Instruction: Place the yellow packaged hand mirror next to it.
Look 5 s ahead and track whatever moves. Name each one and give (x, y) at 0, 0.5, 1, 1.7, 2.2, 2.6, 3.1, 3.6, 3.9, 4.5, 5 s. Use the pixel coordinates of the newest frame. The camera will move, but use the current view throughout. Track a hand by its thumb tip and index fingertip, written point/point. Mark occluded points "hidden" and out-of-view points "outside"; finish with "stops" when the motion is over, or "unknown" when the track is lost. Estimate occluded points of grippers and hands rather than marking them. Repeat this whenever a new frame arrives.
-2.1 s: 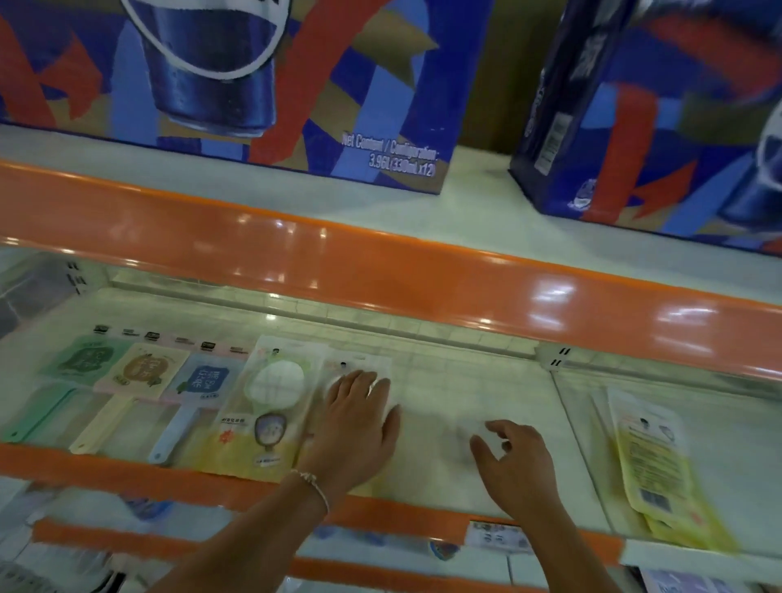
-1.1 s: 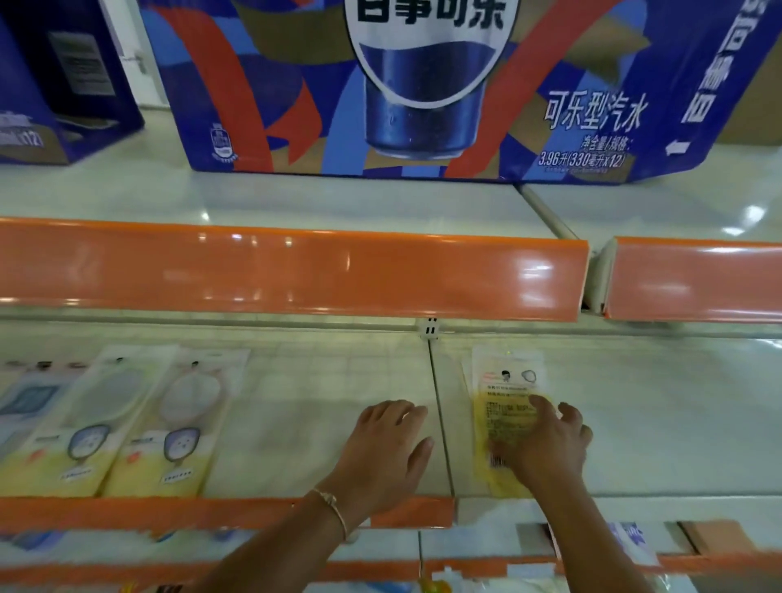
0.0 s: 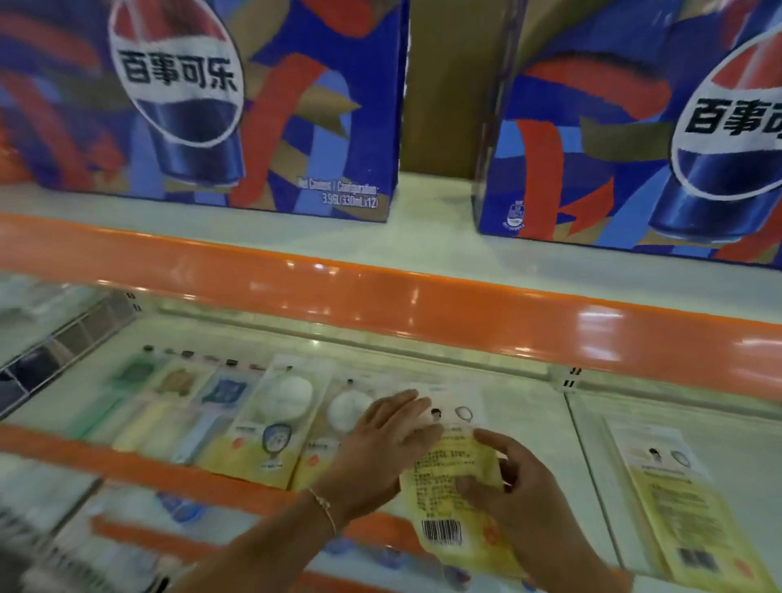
yellow packaged hand mirror (yellow frame): (455, 479) (358, 405) (359, 436) (331, 474) (344, 447) (394, 467) (434, 455) (419, 454) (413, 446) (414, 448) (423, 451)
left hand: (424, 444)/(439, 424) (344, 419)/(358, 411) (348, 419)/(353, 417) (345, 446)/(371, 409) (340, 403)/(311, 411) (367, 413)/(360, 421) (362, 479)/(357, 463) (361, 479)/(358, 461) (363, 479)/(358, 459) (363, 479)/(359, 457) (408, 465)/(407, 451)
right hand: (456, 491)/(469, 439) (422, 448)/(422, 424) (372, 464)/(372, 468) (357, 472)/(355, 473) (400, 434)/(386, 430) (407, 457)/(405, 466) (440, 448)/(443, 459) (407, 450)/(440, 436) (377, 458)/(417, 430) (379, 465)/(417, 434) (500, 476)/(520, 464)

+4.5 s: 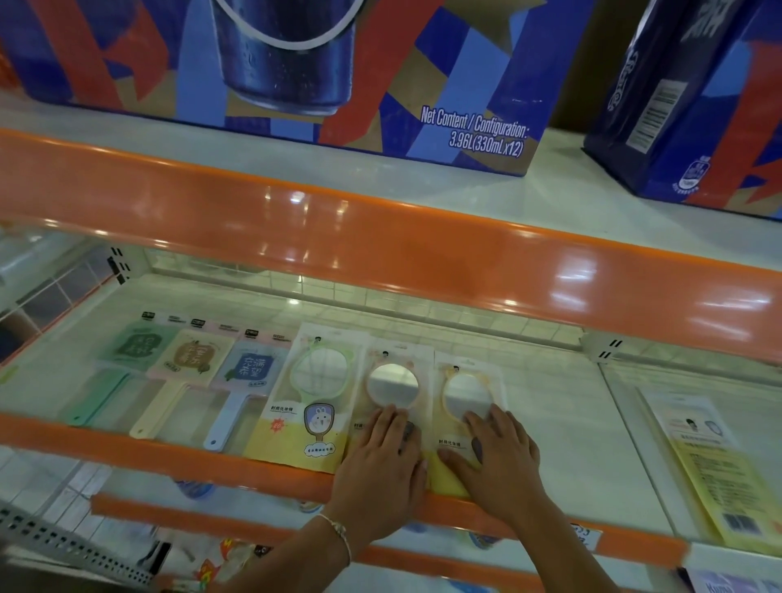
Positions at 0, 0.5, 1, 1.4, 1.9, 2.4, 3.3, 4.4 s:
yellow packaged hand mirror (yellow frame): (712, 465) (712, 465) (712, 465) (718, 469) (678, 470) (633, 488) (684, 485) (556, 472)
left hand: (421, 459)/(408, 435) (475, 447)/(465, 430) (643, 467)/(618, 446) (671, 469)/(631, 433) (652, 434)/(642, 456) (617, 437)/(625, 448) (676, 454)/(659, 420) (479, 422)/(470, 441)
right hand: (443, 447)/(466, 409) (559, 452)/(574, 439) (712, 483)/(739, 474) (716, 495)/(733, 467) (692, 491)/(702, 432) (701, 460)/(673, 426) (706, 455)/(673, 467) (568, 450)/(564, 458)

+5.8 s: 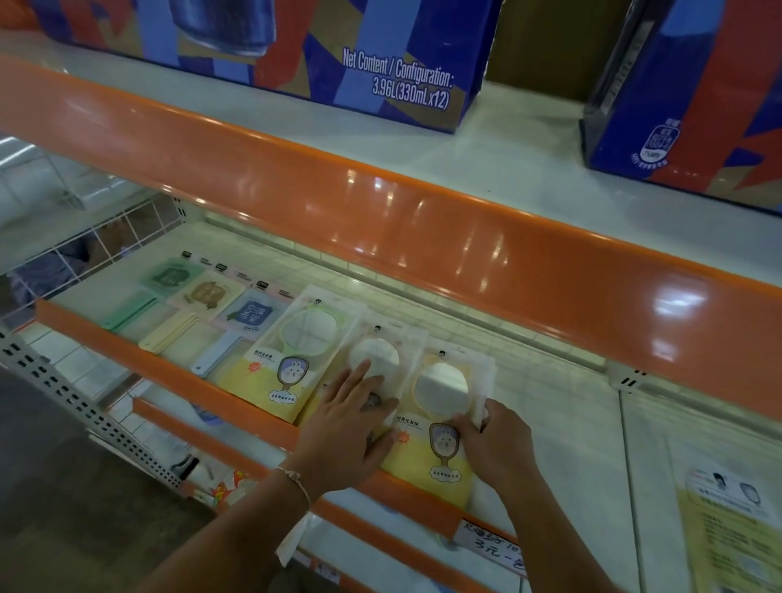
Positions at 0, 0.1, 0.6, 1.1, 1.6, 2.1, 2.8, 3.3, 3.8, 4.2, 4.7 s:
yellow packaged hand mirror (pale blue frame): (733, 532) (733, 532) (733, 532) (733, 532) (733, 532) (733, 532) (717, 539) (671, 504) (619, 484) (487, 433) (436, 429)
left hand: (395, 431)/(392, 403) (396, 431)/(392, 402) (398, 434)/(398, 408) (401, 441)/(400, 413) (403, 444)/(400, 413) (415, 421)/(410, 401) (669, 511)/(663, 484) (635, 511)/(634, 491) (583, 441)/(593, 454) (476, 394)/(481, 401) (437, 418)/(435, 426)
right hand: (457, 409)/(467, 417) (458, 409)/(469, 417) (461, 412)/(475, 421) (460, 413)/(473, 418) (419, 434)/(455, 402) (521, 437)/(540, 428) (753, 563)/outside (738, 537)/outside (682, 511)/(664, 482) (546, 447)/(530, 422) (463, 383)/(400, 385)

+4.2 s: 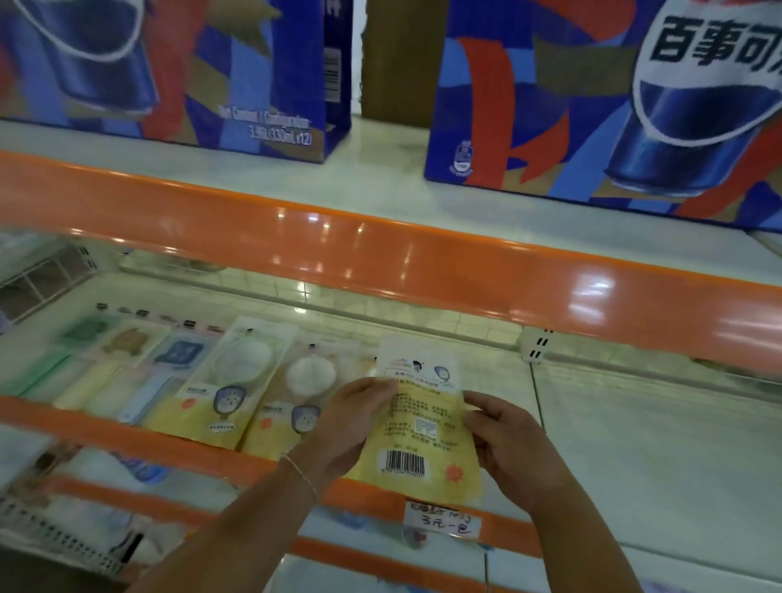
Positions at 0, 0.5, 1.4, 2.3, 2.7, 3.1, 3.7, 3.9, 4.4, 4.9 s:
yellow packaged hand mirror (pale blue frame): (418, 418) (352, 417) (386, 452) (462, 429) (464, 430) (456, 428) stops
left hand: (398, 382)/(404, 388) (357, 402)/(360, 413) (367, 441)/(369, 433) (406, 457)/(395, 427) (406, 458)/(396, 428) (407, 458)/(396, 428) (400, 451)/(396, 429) (395, 451)/(396, 431) (398, 455)/(396, 431) (394, 441)/(398, 423)
right hand: (463, 415)/(450, 398) (377, 369)/(327, 386) (398, 436)/(393, 437) (472, 426)/(498, 413) (447, 440)/(455, 408) (441, 442)/(446, 410) (467, 463)/(465, 440) (457, 467)/(450, 452) (457, 466)/(448, 449) (463, 459)/(460, 446)

